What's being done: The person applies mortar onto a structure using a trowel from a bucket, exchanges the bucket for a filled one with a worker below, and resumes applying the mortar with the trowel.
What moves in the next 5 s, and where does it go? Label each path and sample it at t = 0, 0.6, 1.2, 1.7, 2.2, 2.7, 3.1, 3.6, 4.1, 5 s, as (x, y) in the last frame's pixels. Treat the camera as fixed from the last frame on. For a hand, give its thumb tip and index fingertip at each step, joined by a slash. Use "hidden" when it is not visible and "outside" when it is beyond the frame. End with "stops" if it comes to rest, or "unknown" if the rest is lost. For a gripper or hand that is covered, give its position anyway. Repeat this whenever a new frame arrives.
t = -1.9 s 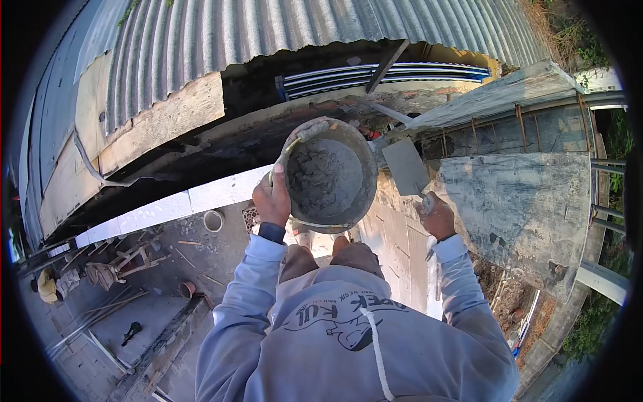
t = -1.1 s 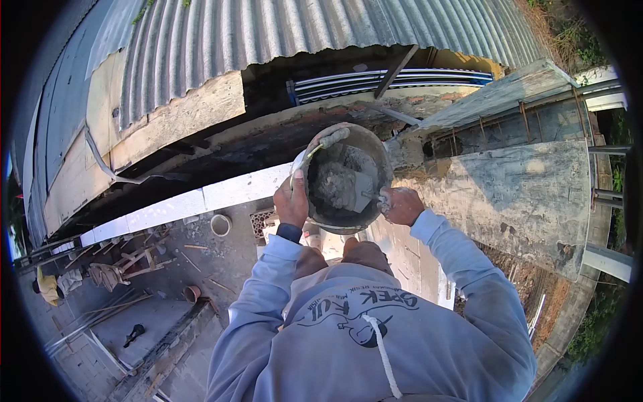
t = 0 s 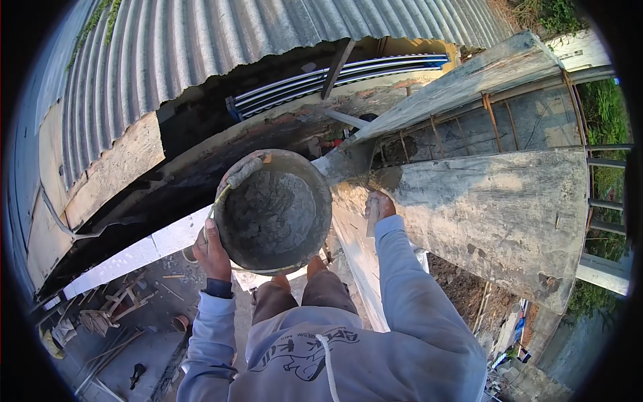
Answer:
mortar bucket: (273, 212) (267, 219) (273, 227) (273, 215) (271, 214) (272, 225) (266, 224) (263, 216) (268, 212) (270, 224)
metal trowel with wooden handle: (368, 171) (323, 200) (306, 234) (360, 181) (337, 195) (283, 217) (295, 227) (364, 180) (362, 174) (296, 229)
left hand: (208, 221)/(220, 218) (224, 218)/(231, 214) (244, 232)/(252, 223) (207, 226)/(221, 221) (212, 218)/(223, 213) (230, 231)/(237, 229) (208, 229)/(219, 226) (193, 230)/(208, 226) (196, 221)/(213, 220) (230, 225)/(239, 222)
right hand: (373, 193)/(371, 198) (353, 215)/(357, 211) (330, 250)/(330, 235) (377, 209)/(377, 211) (365, 230)/(367, 222) (303, 227)/(306, 219) (324, 247)/(324, 230) (376, 203)/(375, 206) (366, 193)/(361, 197) (310, 236)/(312, 227)

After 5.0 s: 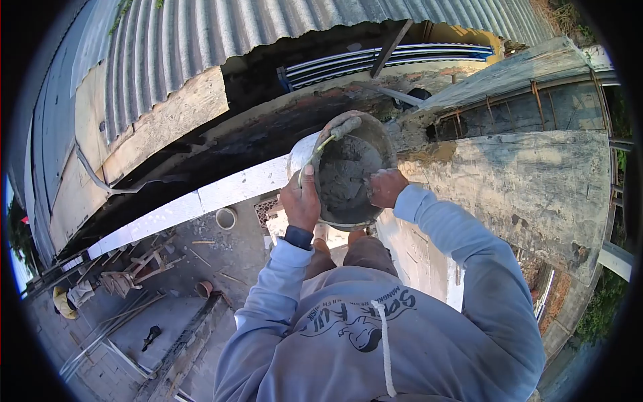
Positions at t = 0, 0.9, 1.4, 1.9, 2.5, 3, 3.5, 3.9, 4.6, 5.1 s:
mortar bucket: (347, 171) (346, 164) (349, 161) (353, 159) (360, 155) (355, 163) (349, 166) (348, 167) (345, 161) (349, 159)
metal trowel with wooden handle: (359, 186) (391, 181) (414, 147) (412, 145) (424, 144) (391, 158) (354, 192) (367, 181) (424, 148) (427, 137)
left hand: (309, 167)/(313, 168) (283, 159)/(297, 161) (283, 155)/(295, 162) (290, 152)/(301, 158) (307, 146)/(316, 152) (317, 151)/(320, 156) (318, 158)/(322, 159) (291, 158)/(302, 160) (277, 153)/(292, 158) (284, 153)/(293, 160)
right hand: (372, 194)/(374, 186) (416, 210)/(418, 208) (417, 165)/(414, 169) (414, 163)/(411, 167) (421, 161)/(421, 165) (415, 175)/(417, 171) (379, 210)/(376, 196) (391, 207)/(394, 197) (430, 165)/(429, 170) (428, 158)/(426, 164)

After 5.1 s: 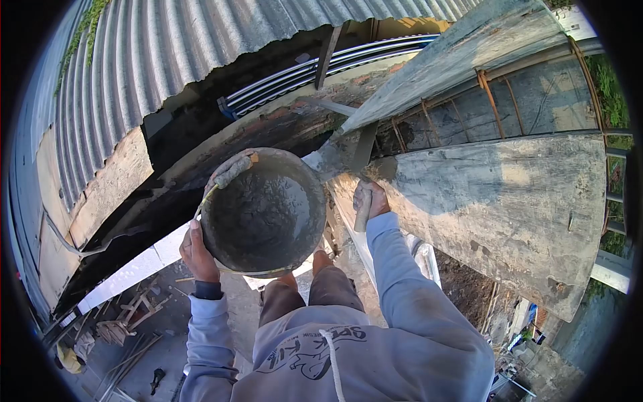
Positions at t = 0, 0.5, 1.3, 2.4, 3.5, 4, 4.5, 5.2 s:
mortar bucket: (263, 212) (266, 211) (261, 216) (263, 230) (266, 215) (273, 211) (263, 219) (254, 237)
metal trowel with wooden handle: (362, 158) (353, 169) (359, 179) (279, 227) (358, 171) (356, 161) (348, 187) (300, 232)
left hand: (192, 223)/(207, 224) (195, 219)/(213, 221) (203, 217)/(215, 214) (212, 229)/(225, 227) (198, 221)/(214, 225) (207, 217)/(222, 219) (206, 218)/(222, 216) (220, 230)/(230, 223)
right hand: (366, 182)/(365, 189) (356, 190)/(353, 194) (369, 208)/(369, 210) (313, 246)/(309, 225) (368, 191)/(367, 195) (360, 183)/(357, 186) (368, 222)/(373, 219) (322, 239)/(326, 234)

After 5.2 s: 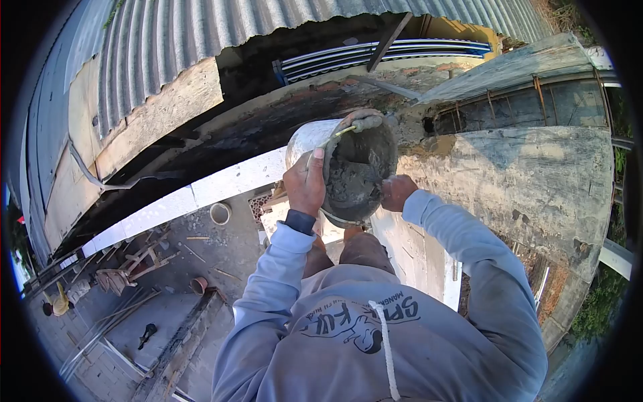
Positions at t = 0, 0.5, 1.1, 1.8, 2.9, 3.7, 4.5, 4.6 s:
mortar bucket: (347, 166) (332, 161) (330, 158) (347, 150) (355, 145) (358, 144) (364, 151) (365, 153)
metal trowel with wooden handle: (364, 185) (347, 183) (407, 165) (416, 139) (413, 130) (422, 139) (400, 147) (383, 135)
left hand: (318, 151)/(320, 152) (271, 157)/(281, 158) (260, 159)/(272, 159) (278, 142)/(291, 151) (293, 131)/(302, 141) (300, 128)/(306, 136) (324, 125)/(325, 129) (329, 130)/(330, 132)
right hand: (384, 194)/(386, 191) (380, 204)/(376, 187) (428, 191)/(428, 195) (426, 157)/(420, 160) (411, 146)/(407, 151) (425, 159)/(424, 163) (424, 172)/(426, 162) (401, 154)/(403, 151)

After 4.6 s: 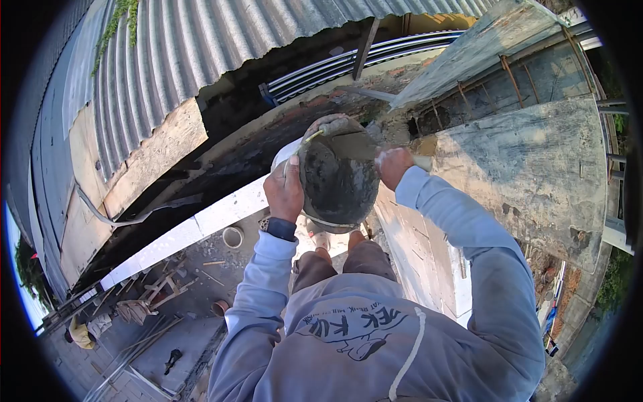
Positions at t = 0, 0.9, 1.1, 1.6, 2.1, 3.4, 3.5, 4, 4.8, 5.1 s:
mortar bucket: (334, 173) (329, 179) (324, 180) (307, 196) (284, 205) (302, 180) (302, 179) (303, 180) (301, 200) (292, 194)
metal trowel with wooden handle: (360, 148) (337, 194) (339, 195) (332, 195) (333, 198) (403, 155) (402, 148) (382, 155) (324, 175) (302, 159)
left hand: (294, 158)/(299, 157) (297, 169)/(305, 172) (278, 170)/(288, 171) (248, 196)/(263, 198) (217, 217)/(234, 215) (239, 165)/(248, 183) (238, 164)/(248, 181) (246, 157)/(252, 176) (257, 175)/(264, 178) (243, 160)/(251, 165)
right hand: (381, 164)/(383, 161) (365, 208)/(365, 199) (371, 212)/(366, 193) (359, 215)/(363, 204) (364, 228)/(364, 209) (407, 179)/(410, 181) (406, 172)/(409, 173) (392, 179)/(394, 181) (350, 189)/(349, 177) (333, 178)/(332, 168)

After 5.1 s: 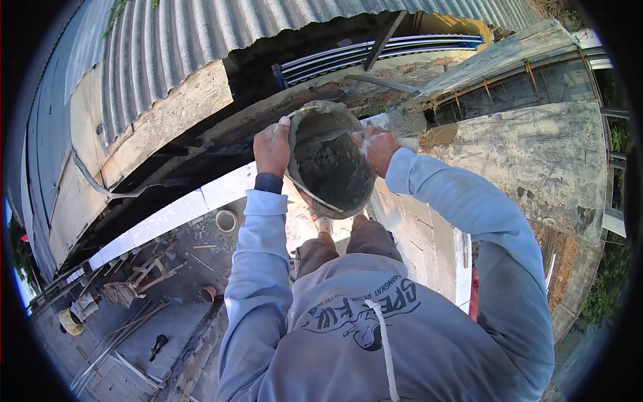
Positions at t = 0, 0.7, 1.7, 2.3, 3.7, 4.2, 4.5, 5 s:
mortar bucket: (331, 160) (329, 169) (339, 180) (337, 181) (347, 156) (346, 167) (333, 169) (330, 169)
metal trowel with wooden handle: (337, 130) (320, 182) (333, 177) (342, 191) (421, 136) (346, 163) (338, 192) (360, 175)
left hand: (284, 119)/(288, 126) (289, 132)/(289, 139) (309, 149)/(306, 151) (302, 154)/(300, 160) (297, 124)/(297, 141) (314, 140)/(313, 148) (290, 142)/(291, 153) (274, 143)/(276, 158)
right hand: (366, 150)/(365, 141) (345, 196)/(345, 191) (351, 200)/(353, 197) (365, 199)/(367, 192) (426, 168)/(429, 171) (364, 167)/(367, 166) (372, 206)/(365, 194) (391, 203)/(392, 186)

